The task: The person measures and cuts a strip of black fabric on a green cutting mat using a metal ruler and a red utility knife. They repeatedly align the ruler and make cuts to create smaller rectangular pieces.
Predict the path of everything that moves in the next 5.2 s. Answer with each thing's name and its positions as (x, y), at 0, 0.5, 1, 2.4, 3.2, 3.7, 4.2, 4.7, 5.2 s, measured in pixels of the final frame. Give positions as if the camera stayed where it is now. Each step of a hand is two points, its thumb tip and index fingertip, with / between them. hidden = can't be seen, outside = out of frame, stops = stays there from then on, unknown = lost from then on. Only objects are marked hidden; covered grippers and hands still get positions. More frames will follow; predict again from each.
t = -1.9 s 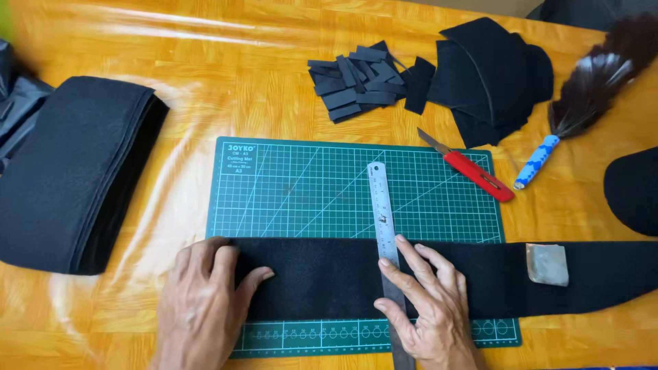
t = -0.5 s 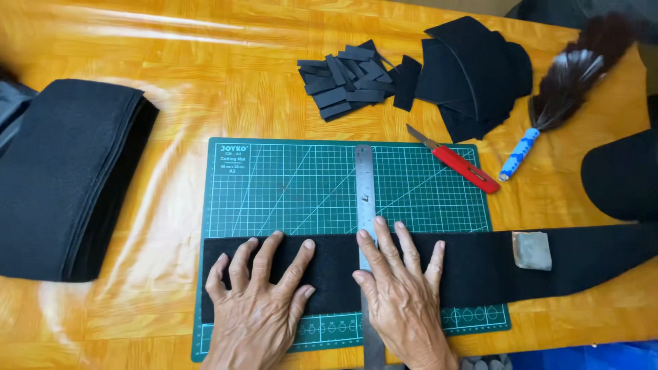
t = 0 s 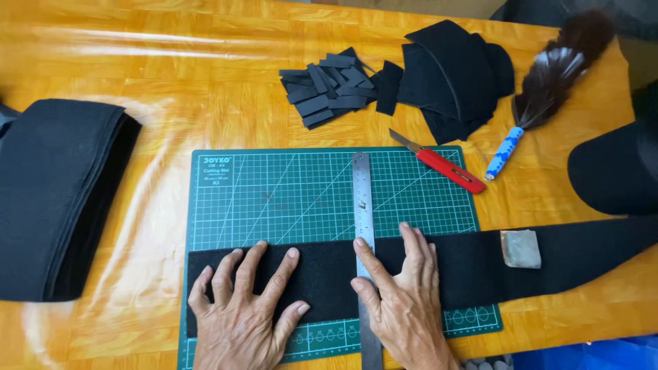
metal ruler: (366, 259) (379, 263) (396, 246) (324, 260) (355, 252) (364, 251) (366, 255) stops
right hand: (354, 280)/(356, 243) (368, 288)/(367, 248) (397, 274)/(385, 245) (316, 286)/(310, 246) (346, 270)/(349, 247) (354, 269)/(357, 244) (354, 273)/(358, 247) (354, 276)/(359, 250) (354, 278)/(361, 252)

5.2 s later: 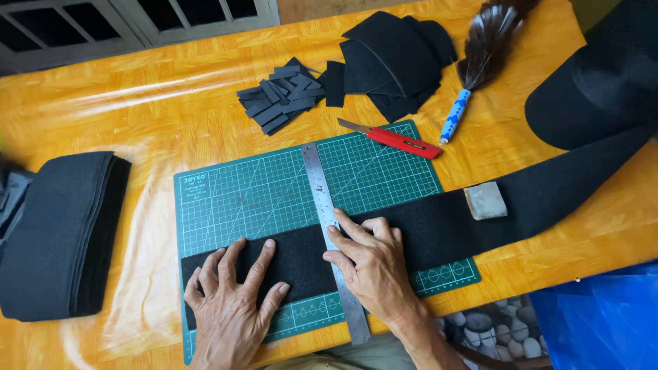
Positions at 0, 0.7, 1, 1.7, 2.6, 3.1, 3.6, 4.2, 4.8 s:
left hand: (285, 287)/(270, 245) (286, 286)/(271, 246) (286, 287)/(271, 246) (286, 288)/(270, 247) (287, 289)/(271, 245) (285, 289)/(269, 245) (285, 288)/(269, 246) (284, 289)/(267, 247) (226, 293)/(220, 278)
right hand: (323, 257)/(325, 232) (325, 259)/(328, 234) (325, 259)/(328, 234) (331, 318)/(329, 238) (342, 308)/(328, 239) (341, 308)/(325, 240) (341, 307)/(325, 241) (340, 308)/(323, 242) (358, 295)/(338, 233)

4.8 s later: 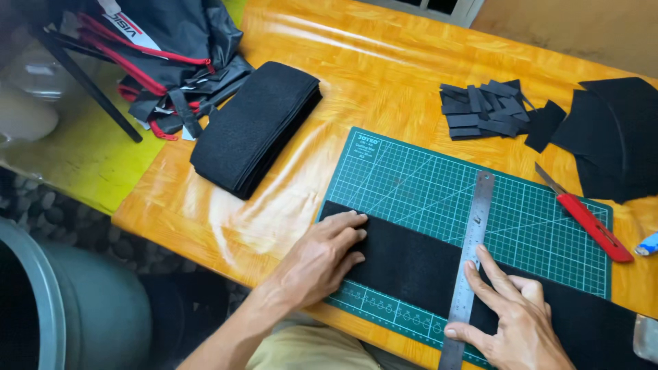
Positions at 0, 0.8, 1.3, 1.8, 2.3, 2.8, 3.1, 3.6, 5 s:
left hand: (363, 255)/(364, 239) (317, 241)/(327, 223) (318, 251)/(326, 222) (317, 251)/(327, 219) (319, 251)/(328, 218) (318, 250)/(328, 217) (317, 250)/(327, 220) (320, 247)/(327, 221) (325, 253)/(333, 220)
right hand: (450, 332)/(464, 265) (455, 330)/(472, 266) (441, 313)/(473, 262) (443, 310)/(474, 260) (445, 313)/(476, 263) (445, 310)/(477, 262) (446, 311)/(477, 263) (445, 315)/(475, 266) (424, 293)/(444, 254)

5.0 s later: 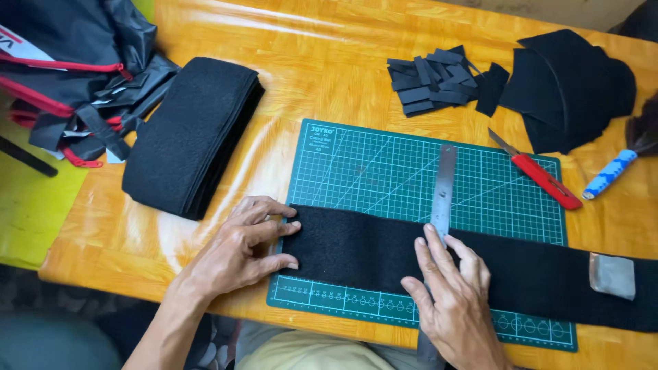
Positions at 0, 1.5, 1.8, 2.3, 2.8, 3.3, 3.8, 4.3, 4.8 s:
metal ruler: (436, 252) (393, 242) (416, 246) (437, 249) (450, 251) (409, 231) (429, 253) (352, 226) (417, 239)
right hand: (404, 283)/(416, 240) (383, 263)/(398, 228) (403, 267)/(420, 232) (424, 270)/(441, 237) (431, 276)/(455, 239) (410, 280)/(409, 234) (426, 282)/(426, 246) (361, 264)/(348, 226) (422, 273)/(417, 234)

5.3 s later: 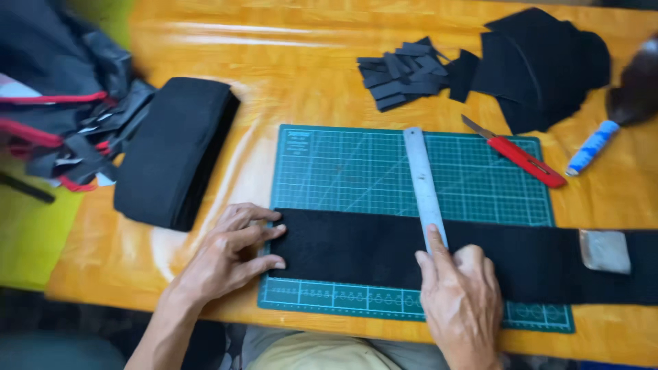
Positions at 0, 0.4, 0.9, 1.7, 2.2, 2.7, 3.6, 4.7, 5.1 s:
metal ruler: (434, 230) (450, 228) (450, 228) (450, 228) (450, 228) (450, 228) (450, 228) (429, 248) (431, 246)
left hand: (282, 265)/(284, 230) (284, 265)/(285, 232) (277, 266)/(279, 230) (274, 263)/(276, 231) (276, 258)/(278, 225) (283, 263)/(282, 225) (397, 268)/(422, 251) (426, 262)/(442, 225) (442, 283)/(441, 233)
right hand: (420, 260)/(428, 227) (289, 282)/(294, 228) (332, 272)/(345, 220) (375, 274)/(389, 226) (389, 273)/(412, 229) (387, 270)/(413, 230) (390, 273)/(419, 231) (401, 347)/(421, 304) (446, 261)/(451, 234)

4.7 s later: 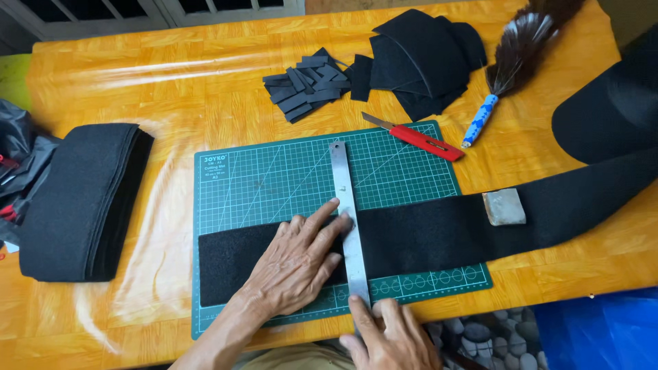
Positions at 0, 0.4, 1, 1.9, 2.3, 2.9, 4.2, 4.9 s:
left hand: (338, 256)/(347, 218) (354, 272)/(347, 226) (354, 278)/(345, 230) (355, 276)/(345, 229) (355, 277)/(346, 227) (356, 278)/(346, 227) (350, 274)/(348, 225) (351, 276)/(349, 227)
right hand: (344, 343)/(351, 297) (358, 250)/(357, 224) (357, 265)/(351, 230) (362, 332)/(351, 229) stops

